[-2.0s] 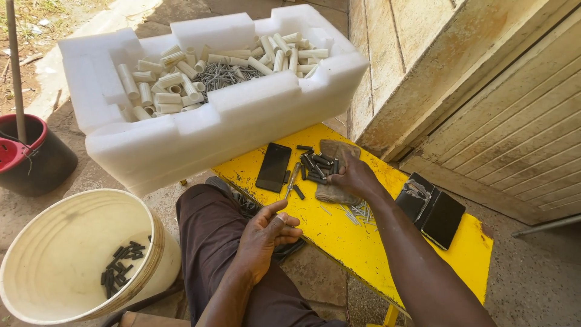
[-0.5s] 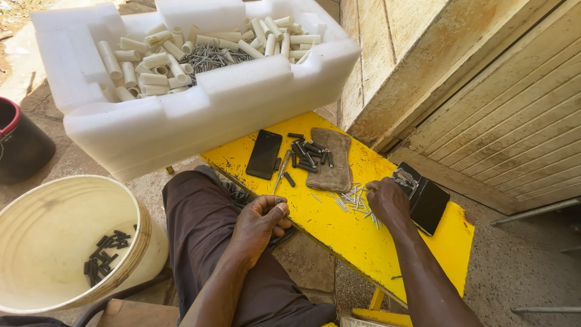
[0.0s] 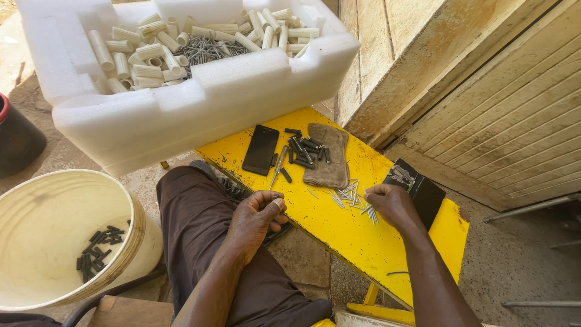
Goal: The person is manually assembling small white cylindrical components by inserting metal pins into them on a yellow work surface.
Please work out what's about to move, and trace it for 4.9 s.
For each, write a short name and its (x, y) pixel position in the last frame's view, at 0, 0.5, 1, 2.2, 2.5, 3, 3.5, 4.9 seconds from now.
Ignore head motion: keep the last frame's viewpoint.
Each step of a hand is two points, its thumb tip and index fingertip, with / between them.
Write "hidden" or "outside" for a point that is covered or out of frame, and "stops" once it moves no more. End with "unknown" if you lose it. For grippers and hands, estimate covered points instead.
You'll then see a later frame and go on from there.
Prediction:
bunch of metal pins: hidden hidden hidden hidden (364, 182) (329, 197) (295, 210) (282, 207)
right hand: (369, 200)/(367, 196) (355, 199)/(354, 199) (357, 194)/(354, 192) (352, 190)/(356, 192) (366, 185)/(365, 187) (333, 199)/(330, 197) (303, 213)/(296, 212) (288, 208)/(283, 202)

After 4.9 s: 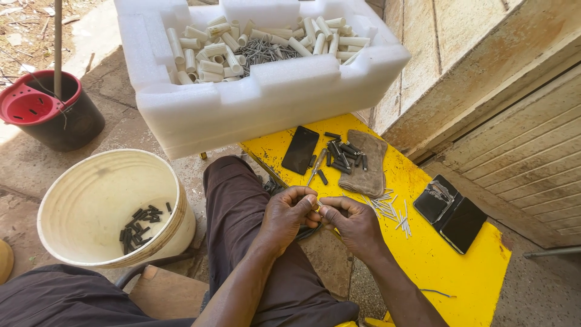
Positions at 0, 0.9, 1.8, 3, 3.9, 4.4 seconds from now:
small black tube: (313, 202) (307, 194) hidden (293, 184) (297, 190) (300, 191)
bunch of metal pins: (319, 205) (313, 193) (165, 122) (305, 187) (306, 195) (310, 195)
left hand: (314, 197)/(317, 194) (308, 189)/(311, 187) (305, 187)/(308, 181) (284, 179)/(288, 177) (290, 180)/(290, 181) (293, 180)/(292, 182)
right hand: (324, 207)/(320, 200) (316, 198)/(311, 194) (182, 135)/(174, 117) (314, 196)/(311, 188) (315, 203)/(310, 194) (317, 199)/(311, 194)

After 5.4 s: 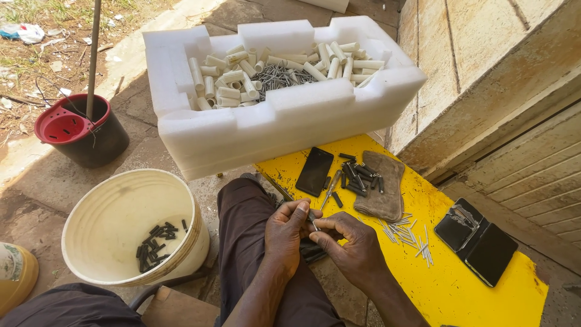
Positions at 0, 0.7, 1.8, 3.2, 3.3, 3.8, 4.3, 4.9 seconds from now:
right hand: (312, 235)/(313, 224) (321, 232)/(320, 227) (332, 229)/(331, 229) (321, 227)/(323, 230) (319, 227)/(322, 230) (402, 247)/(397, 248) (398, 245)/(400, 252) (399, 241)/(399, 243)

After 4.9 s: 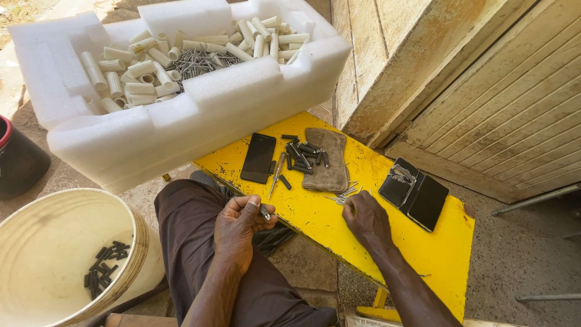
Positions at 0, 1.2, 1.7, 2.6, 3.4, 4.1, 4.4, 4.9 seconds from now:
small black tube: (265, 213) (264, 212) (261, 207) (257, 206) (260, 211) (261, 211) (262, 211) (284, 198)
left hand: (256, 199)/(257, 201) (254, 198)/(255, 199) (251, 195)/(252, 198) (246, 195)/(248, 198) (257, 199)/(259, 197) (257, 201)/(267, 197) (259, 202)/(267, 197) (265, 203)/(266, 189)
right hand: (350, 209)/(350, 212) (283, 222)/(277, 217) (279, 223)/(272, 214) (272, 216)/(268, 206) (260, 218)/(265, 219) (257, 225)/(261, 192) (257, 224)/(260, 193) (282, 206)/(284, 182)

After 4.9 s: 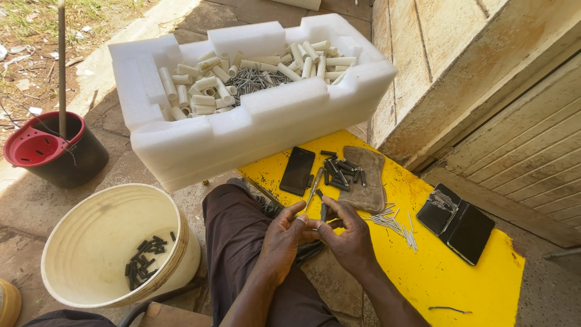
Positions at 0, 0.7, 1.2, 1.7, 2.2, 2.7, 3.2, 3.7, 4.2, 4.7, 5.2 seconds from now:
small black tube: (324, 212) (369, 176) stops
small black tube: (320, 194) (320, 194) (320, 208) (320, 224) (313, 217) stops
bunch of metal pins: hidden hidden hidden hidden hidden hidden hidden hidden (412, 233) (399, 229) (398, 227)
left hand: (305, 214)/(305, 202) (306, 214)/(310, 204) (310, 216)/(311, 209) (318, 225)/(316, 220) (317, 224)/(315, 218) (314, 223)/(314, 215) stops
right hand: (320, 220)/(324, 196) (342, 197)/(339, 196) (323, 219)/(328, 218) (322, 233)/(328, 231) (321, 237)/(322, 237) (414, 246)/(426, 245) (405, 239)/(406, 243) (405, 239)/(406, 236) (412, 237)/(414, 234) (403, 233)/(404, 226) (402, 232)/(403, 231)

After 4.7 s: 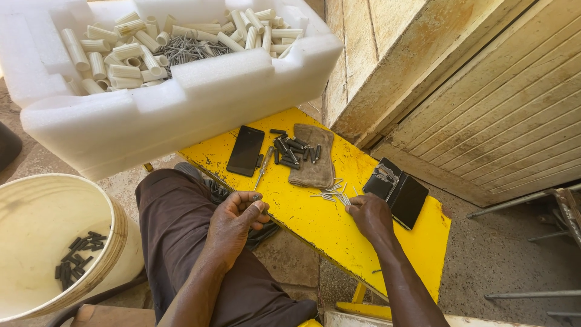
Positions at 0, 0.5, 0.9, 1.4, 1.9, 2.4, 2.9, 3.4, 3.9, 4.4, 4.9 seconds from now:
small black tube: (257, 197) (256, 197) (256, 197) (258, 203) (265, 215) (267, 217) (259, 214) (251, 210) (247, 208) stops
bunch of metal pins: (347, 203) (345, 201) (354, 198) (316, 206) (281, 214) (278, 216) (269, 214) (264, 213) (261, 211) stops
left hand: (258, 202)/(260, 199) (257, 203)/(259, 199) (258, 203)/(260, 199) (258, 205)/(259, 188) (265, 210)/(271, 199) (267, 210)/(274, 204) (260, 206)/(267, 205) (247, 195)/(250, 194) (242, 192)/(244, 194) stops
right hand: (350, 206)/(351, 200) (349, 206)/(350, 204) (354, 202)/(352, 200) (318, 205)/(312, 206) (285, 215)/(275, 214) (283, 216)/(279, 215) (275, 214)/(269, 210) (273, 218)/(269, 210) (270, 216)/(267, 207) (269, 214)/(265, 208) (270, 208)/(267, 202)

